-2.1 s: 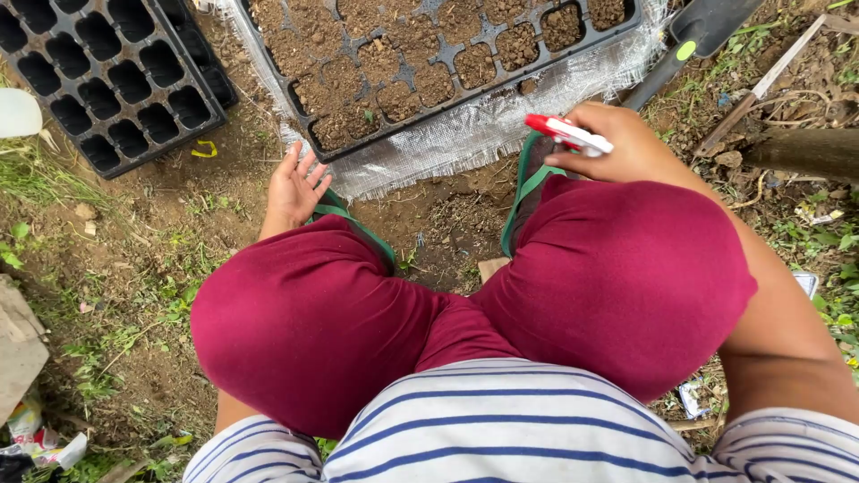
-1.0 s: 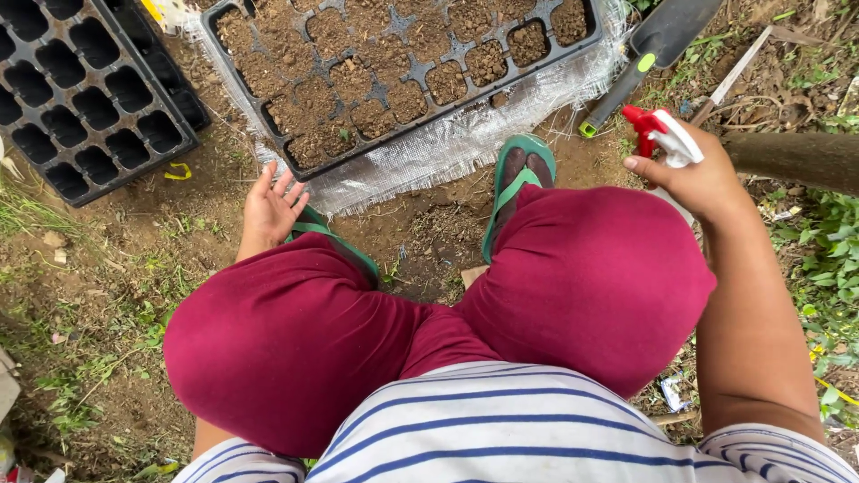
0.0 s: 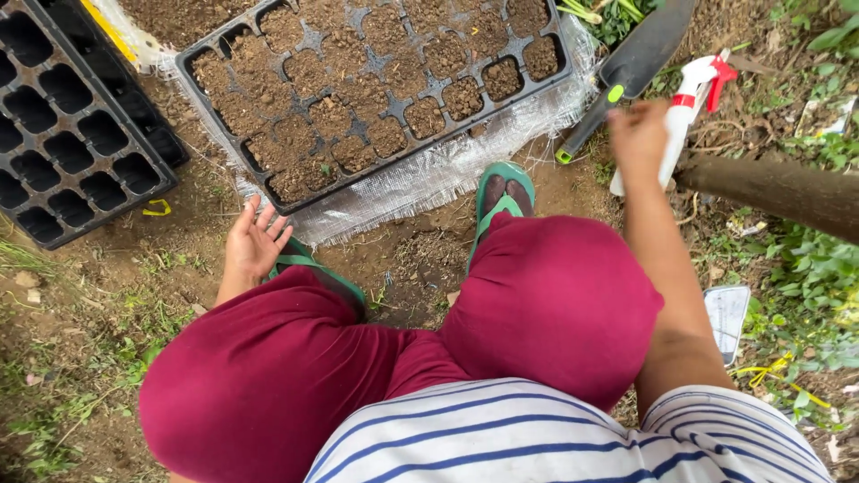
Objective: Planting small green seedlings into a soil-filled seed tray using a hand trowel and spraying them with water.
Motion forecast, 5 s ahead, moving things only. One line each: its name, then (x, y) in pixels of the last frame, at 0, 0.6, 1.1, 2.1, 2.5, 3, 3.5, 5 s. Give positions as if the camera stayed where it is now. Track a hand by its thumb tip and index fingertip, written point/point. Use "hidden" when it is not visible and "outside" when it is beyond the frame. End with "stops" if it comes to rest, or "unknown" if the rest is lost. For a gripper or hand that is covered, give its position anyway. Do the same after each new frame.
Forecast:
black hand trowel with green accents: (620, 86) outside outside outside outside (573, 64) (519, 109) (699, 6)
left hand: (248, 205)/(256, 197) (245, 208)/(255, 196) (232, 209)/(246, 195) (234, 209)/(249, 196) (243, 215)/(252, 201) (234, 222)/(244, 209) (225, 223)/(240, 213) (255, 196)/(260, 187)
right hand: (607, 112)/(631, 108) outside outside outside (593, 8)/outside (639, 49)/(613, 33) (588, 133)/(562, 106) (648, 62)/(677, 51)

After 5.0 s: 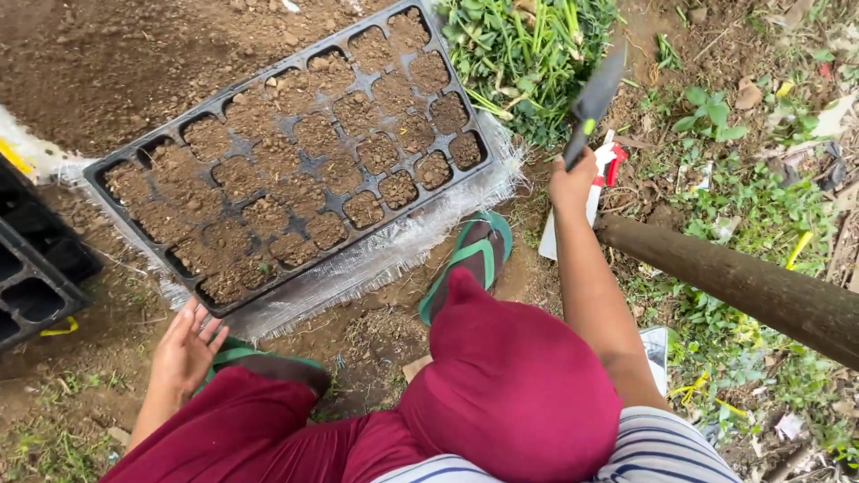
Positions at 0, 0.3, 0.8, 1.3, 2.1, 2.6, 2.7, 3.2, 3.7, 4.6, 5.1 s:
black hand trowel with green accents: (592, 114) (571, 117) stops
small green seedling: hidden (520, 101) (486, 109) (424, 10) (408, 14) (400, 22) stops
small green seedling: hidden hidden hidden hidden hidden hidden hidden (574, 16) (466, 58) (429, 66) (433, 71)
right hand: (559, 158)/(581, 147) (525, 107)/(534, 103) (493, 134)/(495, 121) (419, 35)/(413, 16) (400, 31)/(399, 27) (398, 43)/(395, 25) (456, 14)/outside (575, 41)/(578, 37) (448, 69)/(446, 60) (422, 75)/(427, 83) (597, 12)/(586, 2)

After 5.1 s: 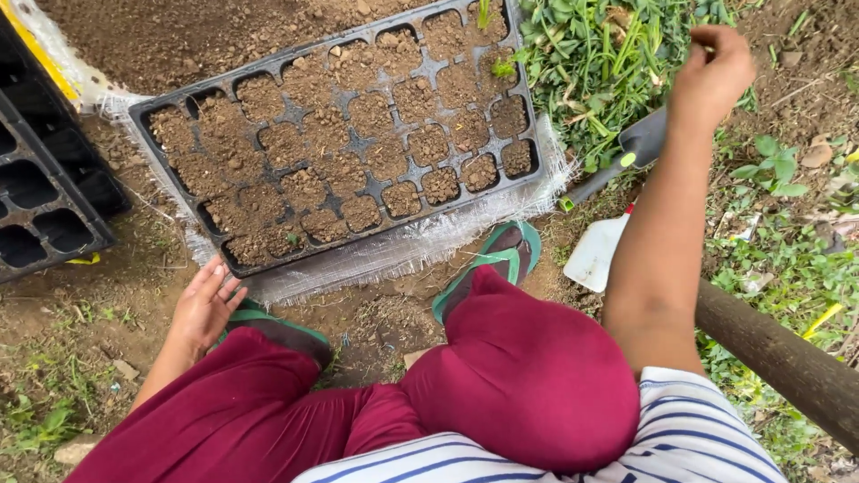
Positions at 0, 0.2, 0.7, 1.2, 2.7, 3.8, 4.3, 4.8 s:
small green seedling: hidden hidden (702, 92) (528, 122) (500, 107) stops
small green seedling: hidden hidden hidden hidden hidden (552, 155) (565, 147) (529, 153)
right hand: (700, 45)/(692, 31) (653, 82)/(663, 66) (662, 98)/(679, 80) (515, 130)/(520, 117) (561, 123)/(554, 107) (543, 155)/(548, 151) (550, 157)/(577, 134) (520, 166)/(521, 144)

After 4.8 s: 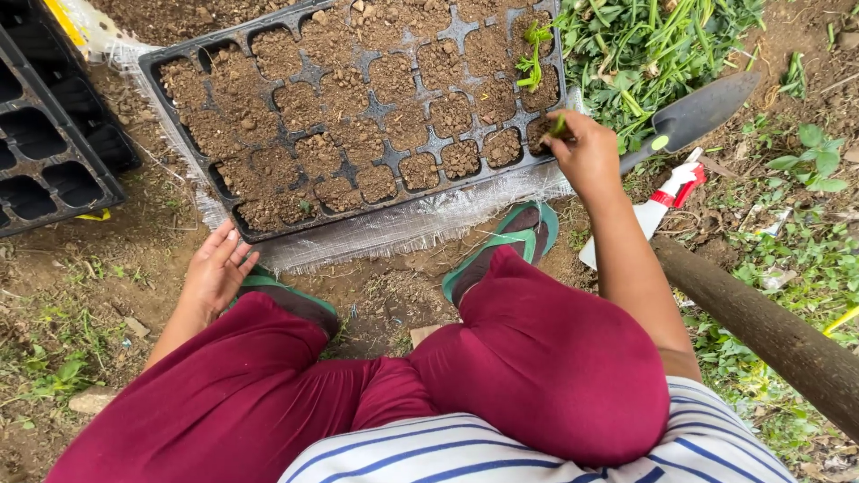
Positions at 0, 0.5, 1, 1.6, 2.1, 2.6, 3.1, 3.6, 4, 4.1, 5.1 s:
knife with wooden handle: hidden hidden hidden hidden (720, 161) (720, 161) (720, 161) (720, 161) (694, 168) (696, 167) (854, 176)
small green seedling: (557, 127) (548, 138) (552, 134) (565, 138) (553, 130) (531, 126) (544, 127) (546, 126) (541, 126) (538, 127) (533, 126)
left hand: (234, 239)/(234, 224) (233, 239)/(232, 223) (232, 237)/(232, 223) (248, 230)/(246, 197) (568, 163)/(574, 152) (556, 139)/(551, 143) (566, 140)/(568, 140) (566, 139)/(568, 137) (563, 138)/(562, 130) (558, 137)/(560, 132) (556, 139)/(548, 154)
right hand: (546, 141)/(550, 118) (544, 150)/(540, 144) (545, 136)/(542, 131) (561, 146)/(572, 127) (560, 172)/(593, 119) (549, 161)/(561, 131) (671, 160)/(664, 137) (689, 211)/(697, 199) (652, 209)/(661, 208) (652, 209)/(662, 206) (785, 186)/(796, 171)

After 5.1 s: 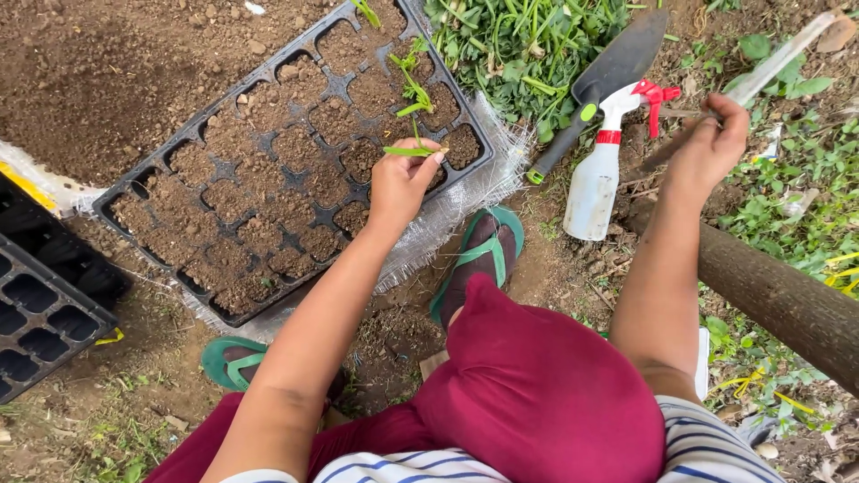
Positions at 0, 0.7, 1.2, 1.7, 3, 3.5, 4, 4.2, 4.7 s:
knife with wooden handle: (732, 99) (551, 136) (504, 171) (511, 170) (520, 166) (541, 154) (580, 159) (580, 150) (554, 203)
small green seedling: (412, 150) (421, 142) (437, 141) (461, 149) stops
left hand: (439, 155)/(440, 171) (440, 150)/(440, 142) (447, 152)/(446, 148) (451, 160)/(453, 156) (449, 165)/(447, 159) (450, 168)/(451, 160) (428, 182)/(433, 146) (402, 185)/(413, 164) outside
right hand: (709, 118)/(712, 99) (531, 145)/(520, 137) (481, 165)/(484, 166) (487, 160)/(490, 164) (495, 162)/(495, 169) (509, 146)/(513, 151) (561, 175)/(566, 169) (557, 172)/(561, 173) (561, 78)/(578, 61)

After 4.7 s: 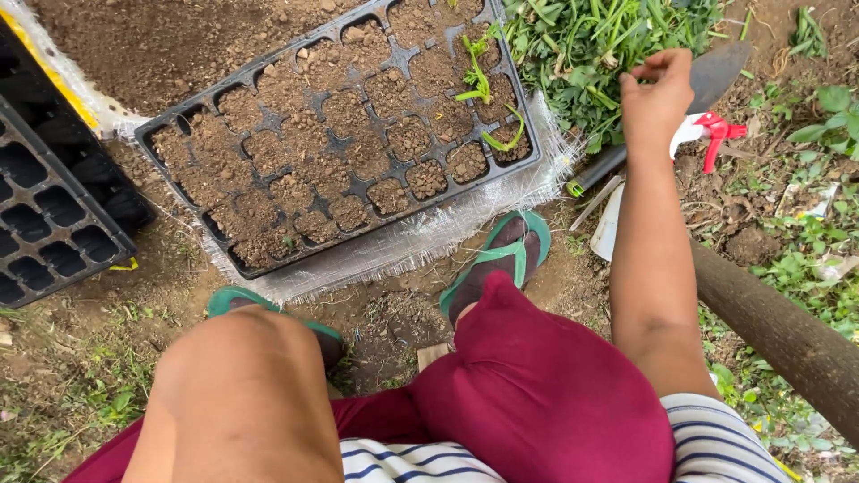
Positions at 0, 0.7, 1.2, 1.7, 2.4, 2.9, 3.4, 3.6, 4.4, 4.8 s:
knife with wooden handle: (596, 203) (596, 203) (596, 203) (596, 203) (596, 203) (596, 203) (596, 203) (612, 177) (620, 168) (681, 124)
leafy green seedling: hidden outside (397, 22) (398, 28) (393, 15) (390, 102) (402, 129) (382, 98) (348, 19) (344, 3)
left hand: (105, 438)/(194, 456) (111, 190)/(207, 202) (102, 176)/(151, 177) (80, 235)/(119, 230) (129, 225)/(159, 227) (397, 129)/(387, 86) (422, 140)/(420, 126) (383, 104)/(396, 98) (363, 17)/outside outside
right hand: (626, 79)/(649, 63) outside (406, 0)/outside (411, 6)/(394, 5) (416, 10)/(407, 14) (415, 92)/(398, 53) (626, 173)/(650, 151) (619, 153)/(697, 116) (620, 156)/(677, 113) (682, 121)/(692, 98)

